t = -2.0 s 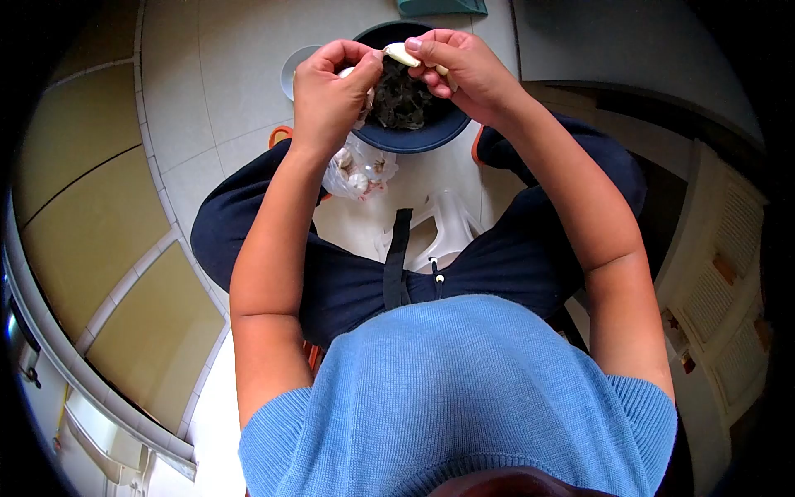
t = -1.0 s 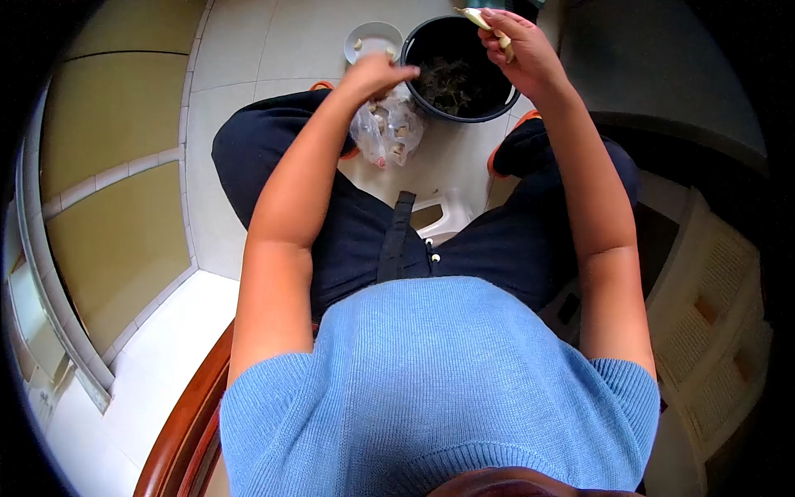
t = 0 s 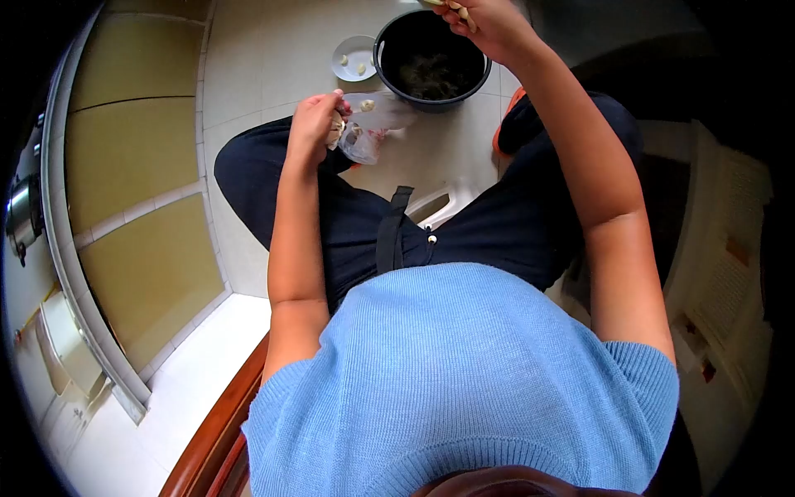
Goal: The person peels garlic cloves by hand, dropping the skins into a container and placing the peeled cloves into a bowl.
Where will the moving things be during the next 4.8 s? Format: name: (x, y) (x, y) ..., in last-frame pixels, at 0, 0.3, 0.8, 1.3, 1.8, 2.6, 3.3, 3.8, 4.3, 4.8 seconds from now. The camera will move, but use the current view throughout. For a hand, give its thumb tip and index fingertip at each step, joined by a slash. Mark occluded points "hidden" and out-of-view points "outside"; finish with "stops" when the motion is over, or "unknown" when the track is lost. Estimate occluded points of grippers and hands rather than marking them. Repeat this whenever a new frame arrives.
clear plastic bag of garlic: (368, 124) (391, 139) (393, 138) (384, 141) (394, 132) stops
single garlic clove: (434, 1) (431, 6) (427, 14) (424, 21) (415, 22) outside (417, 9) (419, 10) (417, 1) (422, 6)
partial garlic bulb with papery skin: (335, 128) (387, 139) hidden hidden hidden (396, 27) (400, 38) (403, 40) stops
handful of peeled garlic cloves: (465, 16) (465, 18) (461, 31) (450, 32) (443, 30) (465, 5) (450, 16) (451, 17) (444, 21) (445, 26)
left hand: (341, 92)/(349, 105) (398, 109)/(405, 121) (370, 134)/(363, 130) (444, 151)/(437, 156) (406, 33)/(400, 27) outside (427, 15)/(425, 1) (428, 18)/(429, 5) (422, 6)/outside outside
right hand: outside outside (432, 4)/(429, 9) (421, 8)/(420, 12) (415, 5)/(410, 8) outside (434, 13)/(434, 17) (428, 19)/(436, 24) (428, 7)/(425, 13) (429, 10)/(427, 17)

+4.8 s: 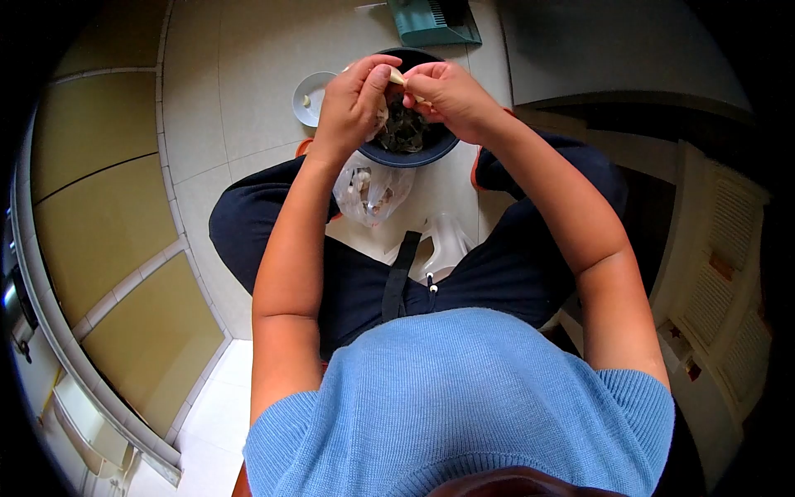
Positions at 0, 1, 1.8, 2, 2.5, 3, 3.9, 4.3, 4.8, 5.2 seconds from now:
single garlic clove: (394, 76) (389, 80) (391, 89) (395, 93) (397, 88) (396, 77) (381, 71) (391, 77) (397, 79) (396, 81)
partial garlic bulb with papery skin: (379, 118) (385, 119) (390, 122) (394, 126) (394, 123) (397, 123) (378, 113) (383, 116) (391, 126) (389, 123)
handful of peeled garlic cloves: (422, 99) hidden (421, 89) (422, 95) (435, 74) (444, 65) (441, 73) (437, 76) (433, 81) (433, 83)
left hand: (388, 70)/(397, 63) (379, 63)/(394, 74) (384, 69)/(399, 79) (387, 70)/(406, 82) (390, 69)/(412, 78) (408, 76)/(415, 80) (368, 57)/(396, 58) (381, 64)/(398, 60) (406, 80)/(410, 68) (403, 80)/(409, 69)
right hand: (403, 80)/(400, 88) (399, 88)/(396, 95) (402, 93)/(408, 89) (404, 102)/(407, 93) (414, 76)/(423, 74) (422, 66)/(431, 64) (424, 72)/(430, 73) (403, 82)/(400, 85) (404, 86)/(414, 91) (401, 87)/(416, 94)

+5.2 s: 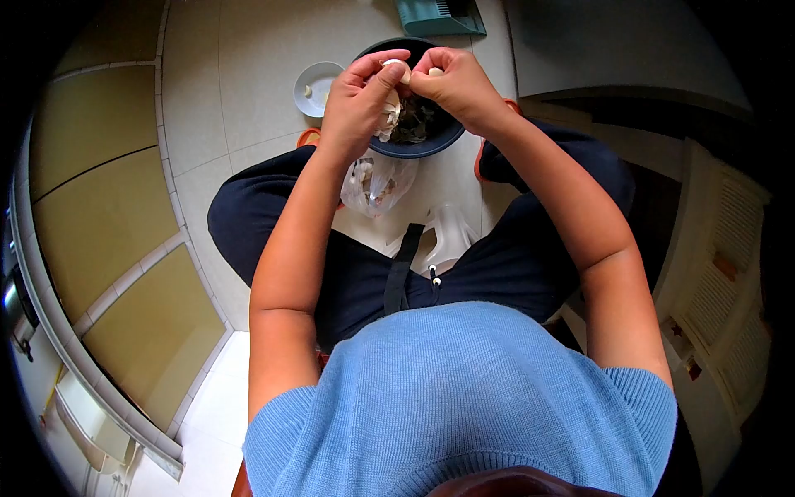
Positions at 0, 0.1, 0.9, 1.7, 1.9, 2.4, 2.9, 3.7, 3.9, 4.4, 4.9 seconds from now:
single garlic clove: (397, 70) (398, 64) (391, 66) (402, 60) (402, 61) (405, 75) (405, 71) (406, 70) (404, 67) (405, 62) (409, 55)
partial garlic bulb with papery skin: (390, 113) (390, 113) (382, 110) (379, 105) (375, 113) (371, 118) (367, 118) (369, 116) (369, 111) (369, 107) (373, 117)
handful of peeled garlic cloves: (436, 72) (435, 70) (453, 56) (429, 63) (428, 64) (429, 72) (429, 70) (435, 78) (436, 80) (431, 80) (435, 71)
left hand: (405, 69)/(412, 57) (404, 67)/(411, 54) (397, 65)/(397, 53) (382, 58)/(398, 53) (394, 66)/(392, 54) (394, 77)/(391, 76) (396, 75)/(396, 71) (388, 75)/(387, 82) (385, 68)/(388, 74) (380, 61)/(385, 68) (394, 71)/(392, 70)
right hand: (403, 76)/(418, 83) (404, 76)/(422, 80) (434, 61)/(442, 58) (401, 65)/(403, 70) (403, 67)/(405, 74) (400, 84)/(407, 82) (404, 78)/(411, 84) (409, 62)/(399, 65) (410, 60)/(402, 67) (404, 57)/(392, 75) (416, 45)/(399, 53)

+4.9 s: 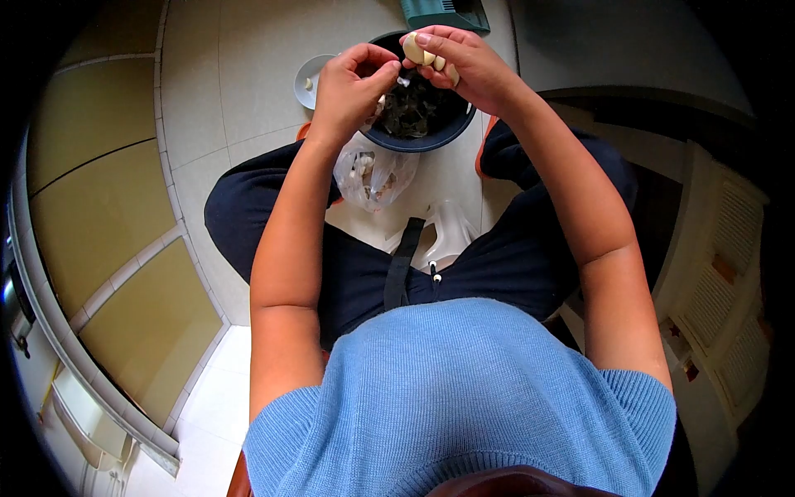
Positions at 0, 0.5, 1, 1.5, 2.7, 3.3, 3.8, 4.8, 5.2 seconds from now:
single garlic clove: (414, 47) (407, 65) (408, 66) (408, 65) (414, 47) (418, 39) (410, 47) stops
handful of peeled garlic cloves: (440, 65) (435, 80) (438, 80) (438, 81) (443, 67) (446, 62) (442, 66) (441, 72) (440, 75)
left hand: (398, 63)/(396, 62) (400, 63)/(396, 64) (403, 59)/(397, 60) (402, 61)/(398, 60) (385, 49)/(384, 51) (398, 60)/(394, 59) (408, 64)/(401, 61) (404, 73)/(395, 75) (398, 68)/(390, 69)
right hand: (422, 37)/(404, 45) (408, 58)/(397, 65) (408, 56)/(397, 61) (410, 57)/(399, 61) (423, 38)/(404, 41) (434, 30)/(410, 36) (428, 38)/(408, 41) unknown

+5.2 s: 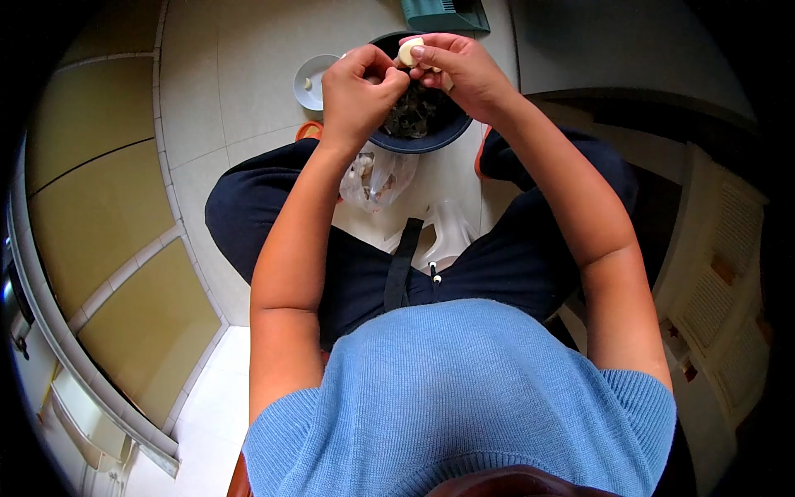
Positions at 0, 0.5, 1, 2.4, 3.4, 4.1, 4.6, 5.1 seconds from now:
handful of peeled garlic cloves: (441, 76) (442, 72) (443, 79) (449, 68) (446, 82) (446, 83) (440, 71) (433, 55)
left hand: (398, 69)/(390, 69) (400, 58)/(394, 53) (388, 57)/(380, 56) (407, 64)/(403, 61) (406, 81)/(402, 85) (406, 76)/(406, 79) (396, 69)/(395, 71) (389, 67)/(384, 68)

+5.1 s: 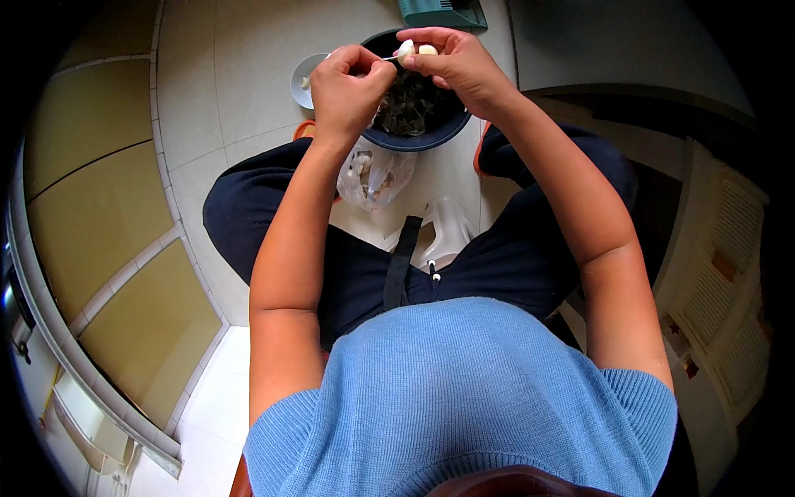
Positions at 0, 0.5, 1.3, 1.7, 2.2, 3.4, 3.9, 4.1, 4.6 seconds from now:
single garlic clove: (406, 52) (413, 44) (435, 27) (422, 30) (407, 40) (405, 52) (398, 56) (407, 52) (436, 45)
partial garlic bulb with papery skin: (373, 110) (367, 106) (366, 114) (370, 108) (375, 101) (372, 105) (376, 99) (370, 92) (387, 85)
handful of peeled garlic cloves: (429, 52) (432, 47) (456, 50) (445, 55) (427, 42) hidden (436, 78) (438, 71) (448, 61)
left hand: (384, 65)/(380, 67) (373, 59)/(371, 63) (376, 63)/(375, 65) (408, 78)/(400, 81) (393, 47)/(397, 50) (399, 51)/(399, 60) (401, 52)/(404, 50) (382, 44)/(395, 46) (436, 72)/(403, 39)
right hand: (405, 59)/(398, 37) (413, 50)/(402, 34) (449, 20)/(422, 18) (436, 29)/(411, 19) (418, 49)/(398, 33) (416, 48)/(388, 43) (415, 51)/(381, 50) (426, 42)/(388, 49) (442, 26)/(420, 26)

